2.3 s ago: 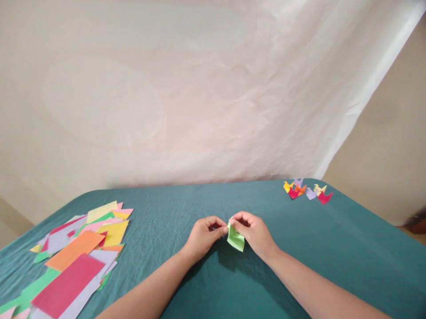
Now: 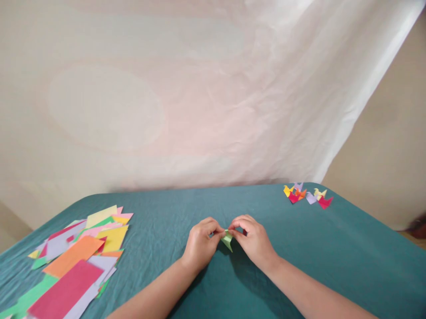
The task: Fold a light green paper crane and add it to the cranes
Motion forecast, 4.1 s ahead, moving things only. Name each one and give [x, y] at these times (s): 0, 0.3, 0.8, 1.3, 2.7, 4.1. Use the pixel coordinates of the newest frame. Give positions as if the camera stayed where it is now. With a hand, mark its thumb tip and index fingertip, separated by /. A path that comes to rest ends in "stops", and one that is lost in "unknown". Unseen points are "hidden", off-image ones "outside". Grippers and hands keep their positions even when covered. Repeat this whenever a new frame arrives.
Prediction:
light green paper crane: [227, 238] [226, 239] [224, 226] [226, 228] [226, 235] [225, 234]
left hand: [223, 233]/[225, 238] [223, 232]/[227, 237] [218, 221]/[214, 227] [221, 227]/[219, 215] [224, 231]/[223, 232] [221, 233]/[223, 228]
right hand: [231, 230]/[230, 233] [229, 231]/[227, 235] [235, 224]/[230, 222] [234, 228]/[228, 221] [232, 232]/[227, 229] [233, 233]/[228, 228]

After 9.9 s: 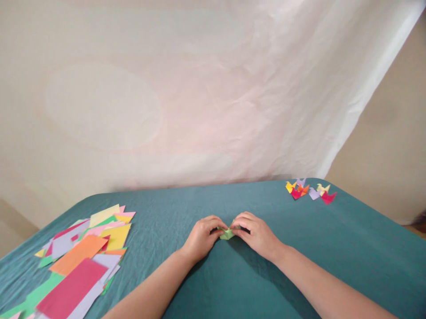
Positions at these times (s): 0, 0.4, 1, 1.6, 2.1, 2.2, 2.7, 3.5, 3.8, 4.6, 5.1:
light green paper crane: [227, 234] [225, 233] [227, 222] [230, 220] [228, 222] [228, 222] [230, 226] [229, 233] [225, 226] [227, 224] [230, 230]
left hand: [224, 231]/[230, 232] [223, 229]/[229, 228] [221, 223]/[222, 221] [226, 226]/[227, 222] [224, 222]/[224, 223] [224, 222]/[224, 223] [227, 226]/[227, 226] [227, 228]/[229, 232] [221, 222]/[220, 225] [226, 224]/[221, 225] [229, 227]/[229, 231]
right hand: [234, 231]/[231, 232] [232, 231]/[230, 234] [235, 225]/[233, 229] [234, 227]/[229, 228] [237, 222]/[238, 222] [237, 222]/[237, 217] [234, 226]/[232, 226] [233, 226]/[233, 230] [237, 220]/[233, 223] [233, 225]/[232, 227] [232, 227]/[233, 233]

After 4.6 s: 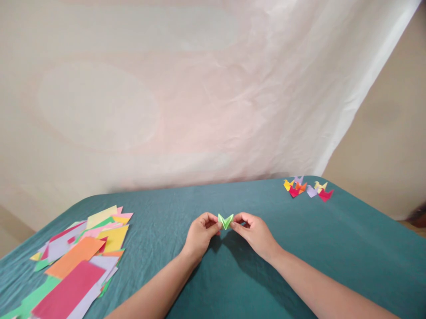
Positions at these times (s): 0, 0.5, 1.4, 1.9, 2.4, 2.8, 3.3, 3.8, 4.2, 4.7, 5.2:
light green paper crane: [226, 223] [228, 229] [227, 226] [226, 228] [226, 229] [227, 229] [228, 234] stops
left hand: [224, 224]/[219, 224] [227, 226]/[227, 230] [220, 227]/[225, 226] [222, 225]/[223, 226] [221, 224]/[221, 219] [220, 226]/[224, 225] [222, 232]/[225, 229] stops
right hand: [231, 224]/[231, 225] [230, 226]/[231, 232] [235, 225]/[231, 218] [235, 229]/[227, 222] [233, 224]/[231, 218] [233, 225]/[233, 220] [232, 233]/[227, 225] [233, 232]/[231, 225] [233, 234]/[231, 229] [233, 234]/[230, 228] [231, 237]/[227, 230]

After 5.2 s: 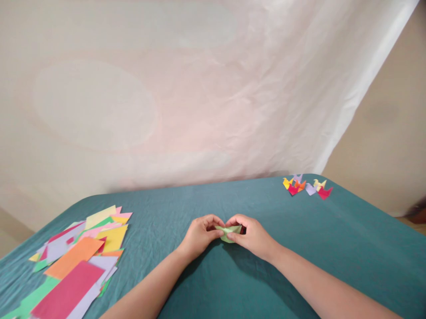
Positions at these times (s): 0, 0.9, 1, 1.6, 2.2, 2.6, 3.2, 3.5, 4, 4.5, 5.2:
light green paper crane: [228, 233] [227, 234] [227, 234] [228, 233] [228, 234] [226, 236] [225, 235] [224, 235] [225, 235] [224, 236] [224, 222]
left hand: [223, 233]/[224, 228] [222, 234]/[220, 229] [222, 234]/[219, 229] [219, 233]/[223, 228] [218, 232]/[222, 231] [218, 231]/[222, 231] [216, 229]/[219, 228] [215, 229]/[219, 228] [219, 232]/[222, 229] [219, 231]/[222, 229] [227, 230]/[227, 219]

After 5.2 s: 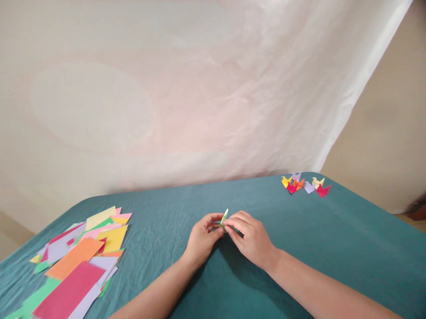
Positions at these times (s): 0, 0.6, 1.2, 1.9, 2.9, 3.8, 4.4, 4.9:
light green paper crane: [223, 221] [221, 222] [226, 240] [228, 243] [231, 247] [230, 245] [233, 237] [230, 233]
left hand: [227, 229]/[226, 218] [223, 221]/[223, 219] [228, 225]/[229, 230] [230, 226]/[228, 233] [231, 229]/[229, 235] [230, 233]/[227, 238] [228, 232]/[229, 233] [226, 228]/[223, 230]
right hand: [229, 227]/[222, 227] [226, 231]/[219, 232] [230, 224]/[227, 224] [231, 225]/[228, 226] [229, 226]/[229, 229] [229, 225]/[228, 230] [231, 219]/[230, 225] [230, 224]/[226, 222]

